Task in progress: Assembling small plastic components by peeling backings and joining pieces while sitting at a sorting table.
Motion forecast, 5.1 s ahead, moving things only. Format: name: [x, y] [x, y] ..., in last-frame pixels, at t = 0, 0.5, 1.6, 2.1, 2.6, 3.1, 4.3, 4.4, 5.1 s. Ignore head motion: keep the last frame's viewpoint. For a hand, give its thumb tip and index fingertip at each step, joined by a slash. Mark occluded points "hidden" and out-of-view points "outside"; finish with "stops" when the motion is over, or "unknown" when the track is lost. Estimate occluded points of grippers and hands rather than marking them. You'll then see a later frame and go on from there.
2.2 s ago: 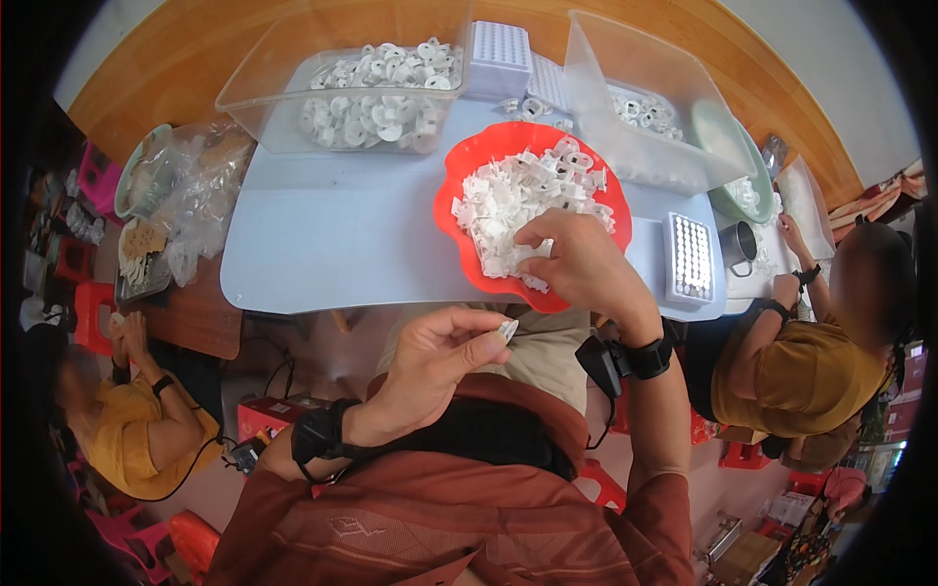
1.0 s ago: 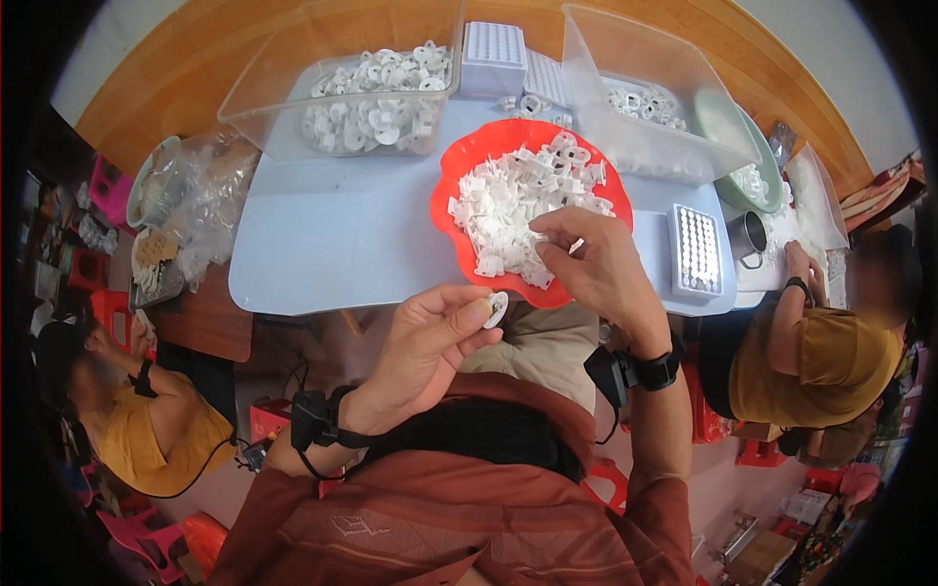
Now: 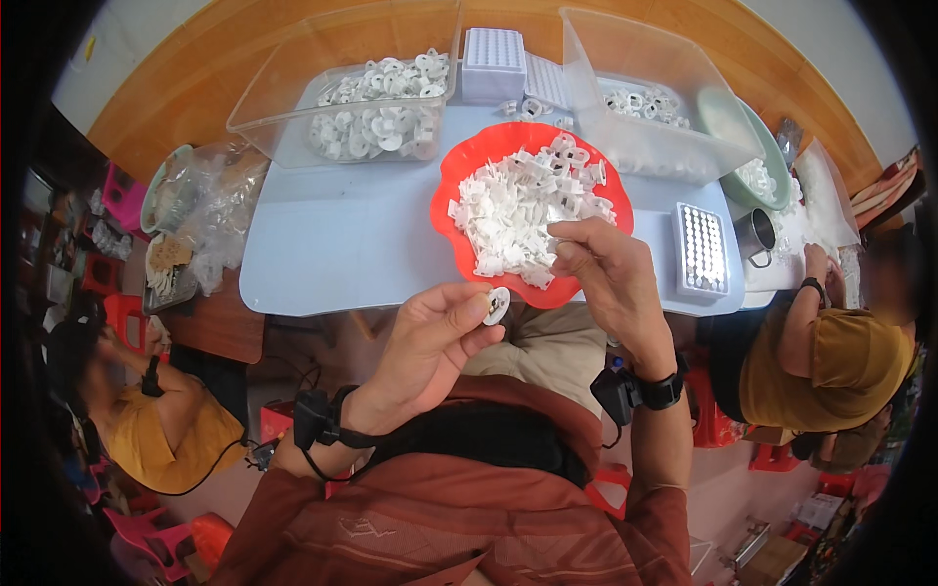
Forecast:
round white plastic housing: [495, 305] [507, 305] [538, 318] [555, 324] [557, 322] [544, 308] [450, 169] [437, 154] hidden
small flat white plastic cover: [555, 249] [544, 287] [542, 311] [558, 320] [560, 320] [547, 307] hidden hidden hidden
left hand: [472, 302]/[489, 290] [481, 297]/[501, 289] [515, 316]/[529, 302] [534, 321]/[553, 308] [532, 315]/[554, 304] [520, 306]/[540, 292] [441, 190]/[448, 172] [431, 166]/[436, 151] [421, 158]/[423, 143]
right hand: [561, 251]/[556, 236] [555, 291]/[552, 281] [547, 323]/[553, 316] [561, 325]/[562, 315] [583, 329]/[579, 311] [606, 313]/[605, 297] [620, 255]/[619, 242] stops

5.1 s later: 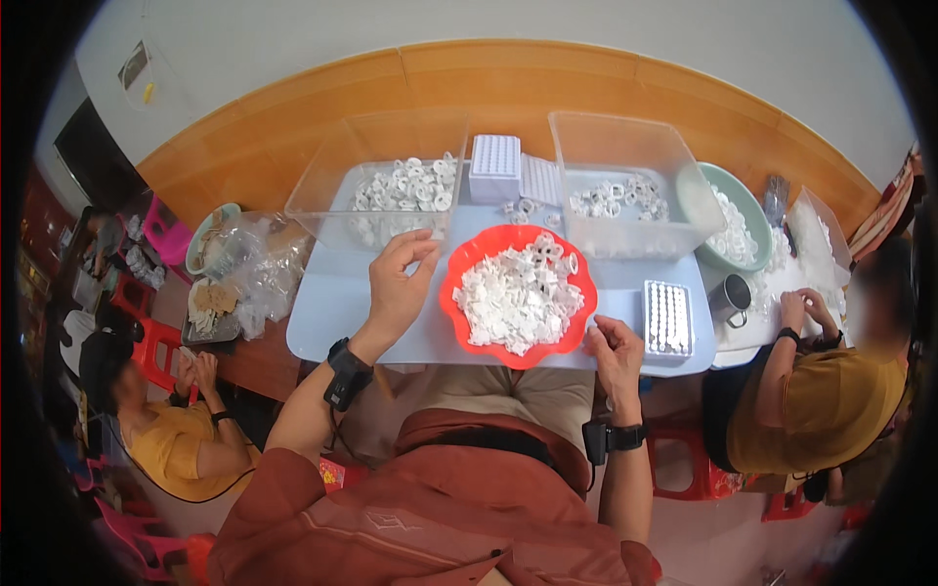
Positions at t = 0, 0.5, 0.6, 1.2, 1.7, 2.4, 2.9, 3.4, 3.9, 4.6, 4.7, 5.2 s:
round white plastic housing: [569, 264] [569, 264] [569, 264] [569, 264] [569, 264] [569, 264] [569, 264] [569, 264] [579, 260] [494, 321] [491, 323] [489, 332]
left hand: [433, 254]/[435, 242] [449, 301]/[449, 290] [449, 303]/[448, 291] [451, 320]/[448, 309] [450, 320]/[450, 309] [451, 323]/[451, 310] [456, 328]/[455, 313] [459, 335]/[456, 317] [460, 334]/[457, 318] [485, 341]/[487, 311] [485, 340]/[489, 313] [469, 328]/[492, 319]
right hand: [593, 329]/[593, 318] [587, 328]/[589, 317] [587, 328]/[589, 317] [581, 343]/[587, 328] [579, 349]/[584, 334] [582, 350]/[586, 336] [612, 321]/[614, 310] [583, 276]/[586, 263] [584, 268]/[588, 257] [503, 341]/[509, 313] [497, 346]/[503, 318] [485, 356]/[498, 317]

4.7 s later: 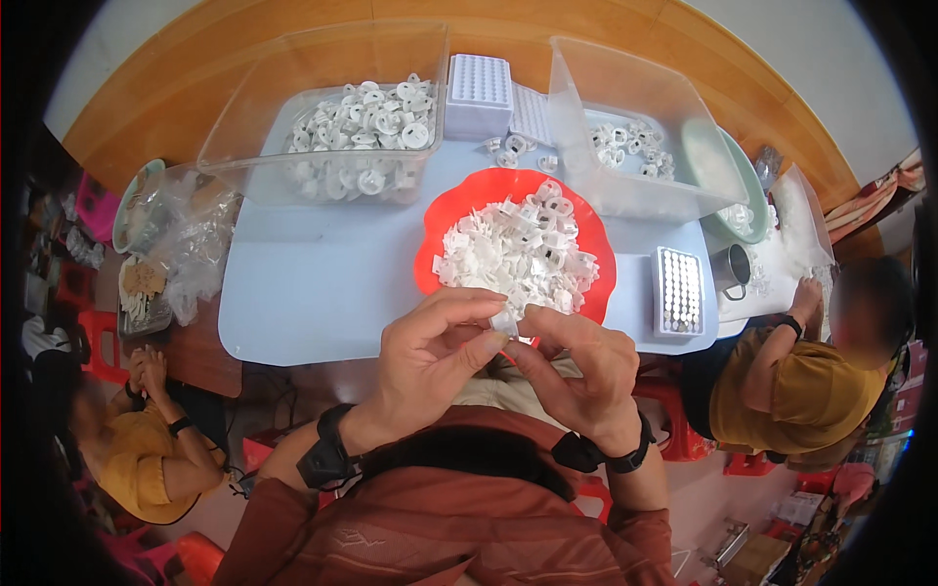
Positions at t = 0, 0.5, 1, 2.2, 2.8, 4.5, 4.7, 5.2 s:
round white plastic housing: [506, 319] [500, 331] [501, 339] [505, 340] [507, 346] [519, 357] stops
left hand: [494, 341]/[499, 302] [471, 325]/[499, 308] [473, 333]/[501, 312] [480, 340]/[501, 319] [482, 349]/[504, 330] [497, 348]/[518, 334] [500, 353]/[521, 336] [504, 359]/[520, 341]
right hand: [511, 348]/[530, 318] [495, 364]/[517, 313] [495, 369]/[513, 316] [504, 368]/[516, 323] [503, 373]/[521, 328] [576, 364]/[592, 349] [611, 352]/[625, 340] [665, 337]/[677, 323]

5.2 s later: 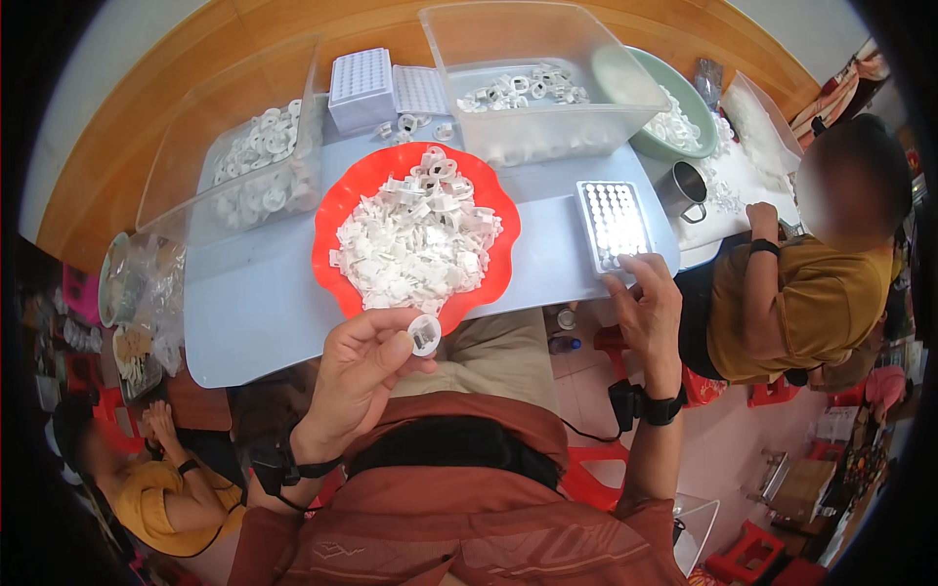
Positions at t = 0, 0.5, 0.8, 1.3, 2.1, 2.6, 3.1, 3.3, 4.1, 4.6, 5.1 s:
round white plastic housing: [424, 334] [429, 336] [432, 337] [434, 339] [437, 341] [441, 345] [447, 349] [451, 349] [462, 356] [462, 361] [467, 366]
silver button battery: hidden hidden hidden hidden [608, 273] [599, 281] [553, 302] [538, 307] [490, 349] [467, 361] [470, 365]
left hand: [397, 335]/[418, 313] [408, 343]/[423, 317] [411, 344]/[426, 318] [413, 345]/[428, 322] [417, 348]/[433, 324] [419, 349]/[434, 326] [428, 354]/[445, 332] [432, 354]/[449, 331] [441, 357]/[460, 339] [445, 362]/[462, 342] [453, 366]/[467, 349]
right hand: [611, 278]/[622, 261] [610, 281]/[618, 256] [610, 280]/[618, 255] [611, 278]/[620, 259] [618, 276]/[621, 267] [602, 294]/[606, 283] [558, 312]/[560, 299] [544, 318]/[542, 303] [501, 364]/[505, 350] [484, 371]/[482, 361] [485, 371]/[490, 364]

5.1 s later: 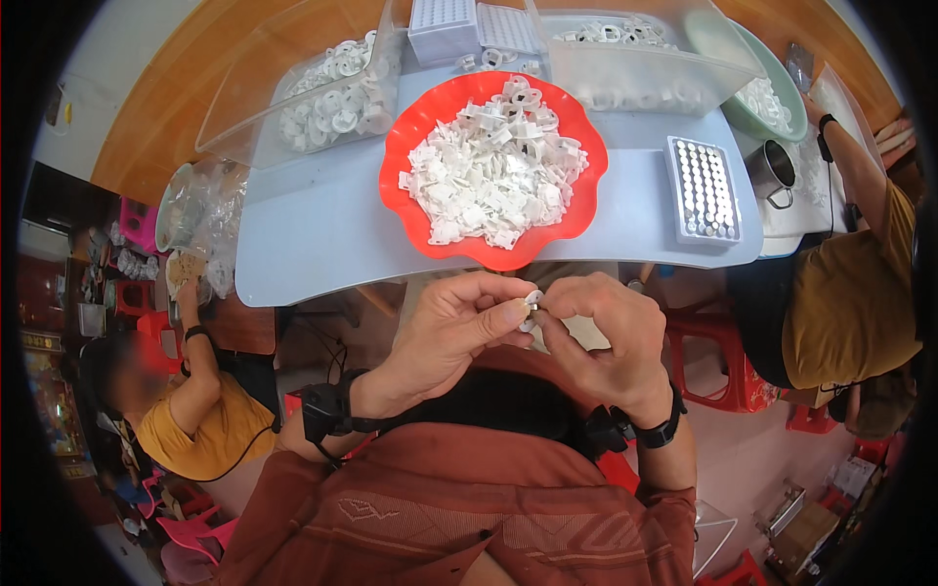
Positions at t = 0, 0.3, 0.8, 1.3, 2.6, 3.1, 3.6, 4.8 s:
round white plastic housing: [529, 309] [532, 309] [533, 313] [532, 318] [535, 324] [531, 329] [525, 325] [531, 330]
left hand: [514, 307]/[533, 291] [515, 305]/[533, 290] [518, 309]/[536, 295] [520, 311]/[537, 299] [528, 319]/[544, 307] [519, 319]/[539, 310] [508, 316]/[530, 305] [521, 320]/[539, 313]
right hand: [548, 318]/[556, 308] [551, 322]/[556, 317] [548, 336]/[553, 325] [550, 328]/[558, 328] [547, 335]/[561, 324] [538, 336]/[554, 323] [539, 338]/[541, 325] [549, 349]/[550, 345]

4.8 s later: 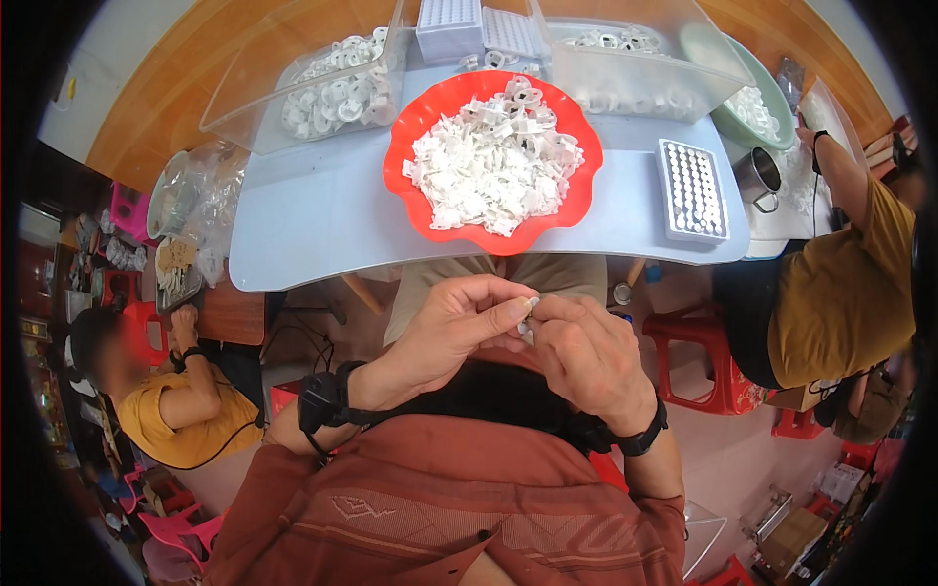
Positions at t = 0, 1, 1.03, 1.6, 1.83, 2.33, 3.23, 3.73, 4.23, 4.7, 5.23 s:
round white plastic housing: [528, 315] [523, 313] [523, 312] [502, 302] [493, 300] [466, 295] [474, 306] [497, 320] [502, 322] [500, 321] [512, 314]
silver button battery: hidden [525, 313] [525, 312] [503, 302] [494, 300] [466, 295] [474, 306] [497, 320] [502, 322] [500, 321] [513, 314]
silver button battery: hidden hidden hidden hidden hidden hidden hidden hidden hidden [701, 229] [556, 300]
left hand: [519, 304]/[535, 299] [507, 302]/[530, 296] [506, 301]/[530, 295] [484, 293]/[506, 284] [475, 292]/[497, 284] [450, 289]/[470, 278] [458, 299]/[477, 290] [483, 314]/[502, 307] [487, 316]/[507, 311] [485, 311]/[504, 307] [494, 302]/[518, 298]
right hand: [545, 334]/[546, 328] [548, 322]/[555, 305] [551, 320]/[558, 304] [556, 287]/[560, 272] [559, 253]/[561, 234] [543, 220]/[544, 204] [655, 231]/[661, 218] [700, 236]/[708, 239] [701, 233]/[704, 235] [702, 235]/[705, 235] [564, 306]/[567, 293]

